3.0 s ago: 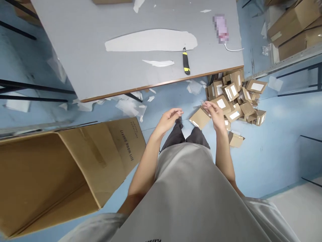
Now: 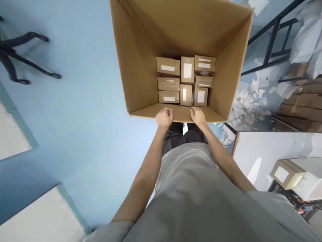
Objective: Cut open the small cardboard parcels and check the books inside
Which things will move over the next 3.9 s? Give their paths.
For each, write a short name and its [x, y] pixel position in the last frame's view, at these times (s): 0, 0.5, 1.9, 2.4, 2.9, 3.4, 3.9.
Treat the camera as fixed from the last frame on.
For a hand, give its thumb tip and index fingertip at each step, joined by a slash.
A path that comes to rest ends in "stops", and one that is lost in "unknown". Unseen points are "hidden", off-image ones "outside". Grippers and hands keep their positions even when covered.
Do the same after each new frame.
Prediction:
large open cardboard carton: [181, 61] [180, 66] [173, 61] stops
small taped parcel with white label: [186, 95] [186, 95] [183, 95] [185, 95] [193, 87] [261, 142] [256, 153]
left hand: [170, 110]/[171, 113] [171, 119]/[171, 123] [178, 97]/[178, 96] [182, 98]/[181, 97] [185, 93]/[186, 83] [251, 150]/[268, 136] [245, 156]/[252, 149]
right hand: [192, 110]/[190, 109] [192, 116]/[191, 117] [186, 99]/[188, 99] unknown

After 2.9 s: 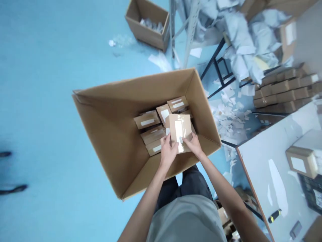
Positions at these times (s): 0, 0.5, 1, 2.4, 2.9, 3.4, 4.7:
small taped parcel with white label: [180, 132] [263, 151] [266, 158] hidden hidden [262, 159] [262, 159]
small taped parcel with white label: [154, 147] [154, 147] [154, 147] [159, 148] [162, 147] [167, 145] [282, 180]
left hand: [176, 143]/[172, 133] [261, 167]/[266, 146] [260, 169]/[260, 158] [155, 150]/[151, 152] unknown
right hand: [182, 138]/[186, 135] [263, 166]/[264, 160] [266, 166]/[269, 164] [168, 144]/[170, 142] unknown

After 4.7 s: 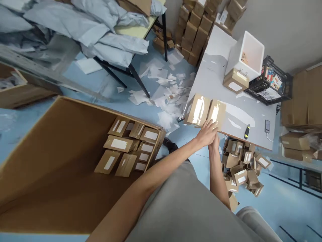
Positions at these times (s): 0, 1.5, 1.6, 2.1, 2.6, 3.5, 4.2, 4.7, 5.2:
small taped parcel with narrow label: [126, 165] [128, 164] [129, 164] [135, 170] [145, 136] hidden hidden hidden hidden
small taped parcel with wide white label: [119, 144] [119, 144] [119, 144] [119, 144] [119, 144] [119, 144] [119, 144] [112, 142] [120, 150]
left hand: [213, 134]/[218, 130] [131, 167]/[117, 166] [132, 167]/[117, 166] [132, 179]/[120, 171] [141, 159]/[142, 138] [161, 144]/[160, 130] [123, 171]/[114, 171] [140, 158]/[139, 160] [140, 161]/[140, 161]
right hand: [212, 128]/[208, 128] [134, 163]/[120, 163] [134, 162]/[121, 162] [140, 163]/[125, 166] [166, 151]/[155, 138] unknown

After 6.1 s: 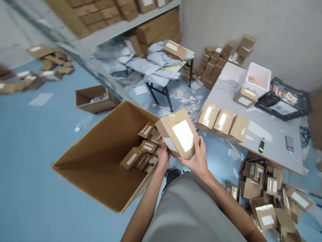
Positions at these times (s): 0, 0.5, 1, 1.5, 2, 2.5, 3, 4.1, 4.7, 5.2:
small taped parcel with white label: [207, 117] [207, 117] [208, 115] [218, 102] [223, 92] [223, 92] [223, 92] [223, 92] [222, 93] [220, 87]
small taped parcel with white label: [223, 122] [223, 122] [223, 122] [230, 110] [234, 99] [235, 98] [235, 98] [235, 98] [233, 99] [232, 92]
small taped parcel with narrow label: [239, 128] [239, 128] [239, 128] [243, 117] [246, 104] [247, 103] [247, 103] [247, 103] [245, 104] [244, 95]
small taped parcel with wide white label: [179, 134] [262, 132] [256, 132] [260, 120] [261, 106] [260, 107] [260, 107] [260, 107] [258, 108] [257, 99]
small taped parcel with two white labels: [246, 97] [246, 97] [246, 97] [246, 97] [246, 97] [244, 93] [252, 89] [235, 124] stops
left hand: [169, 146]/[169, 147] [212, 132]/[209, 131] [204, 123]/[199, 120] [210, 113]/[206, 109] [215, 102]/[211, 100] unknown
right hand: [181, 158]/[193, 136] [253, 149]/[269, 143] [246, 141]/[259, 142] [246, 131]/[259, 133] [248, 116]/[257, 118] [249, 99]/[252, 100] [261, 90]/[262, 91] [247, 127]/[246, 130] [253, 117]/[252, 119] [253, 105]/[254, 106]

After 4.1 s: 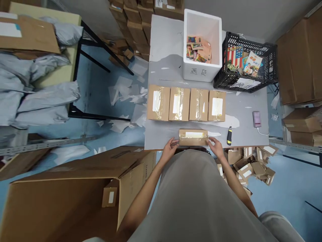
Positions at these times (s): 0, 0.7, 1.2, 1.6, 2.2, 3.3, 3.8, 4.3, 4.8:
small taped parcel with white label: [158, 103] [158, 102] [154, 88] stops
small taped parcel with white label: [180, 104] [179, 104] [175, 88] stops
small taped parcel with narrow label: [199, 105] [198, 105] [195, 87] stops
small taped parcel with wide white label: [217, 106] [216, 105] [213, 87] stops
small taped parcel with two white labels: [193, 137] [192, 137] [192, 137] [192, 137] [194, 137] [201, 135] [205, 134] [202, 130] [201, 130]
left hand: [176, 142]/[172, 135] [157, 115]/[152, 112] [152, 100]/[148, 98] [164, 120]/[162, 119] [179, 142]/[179, 137] [184, 140]/[183, 135] [186, 137]/[186, 133] [185, 138]/[185, 133] [189, 142]/[188, 134]
right hand: [207, 138]/[209, 136] [213, 116]/[215, 114] [211, 98]/[213, 95] [210, 124]/[211, 123] [208, 139]/[205, 139] [215, 137]/[210, 136] [221, 132]/[214, 129] [218, 130]/[213, 129] unknown

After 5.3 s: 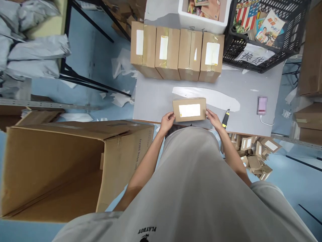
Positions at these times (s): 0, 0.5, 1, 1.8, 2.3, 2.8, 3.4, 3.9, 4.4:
left hand: [175, 116]/[176, 112] [175, 123]/[176, 118] [173, 114]/[172, 110] [171, 119]/[170, 115] [174, 121]/[170, 107] [183, 122]/[187, 110] [180, 119]/[183, 109] [175, 121]/[177, 114] [175, 117]/[177, 113]
right hand: [206, 112]/[204, 109] [204, 118]/[203, 115] [205, 113]/[205, 109] [204, 119]/[205, 116] [201, 124]/[204, 113] [199, 118]/[204, 109] [199, 119]/[204, 111] [200, 121]/[201, 116] [201, 114]/[200, 114]

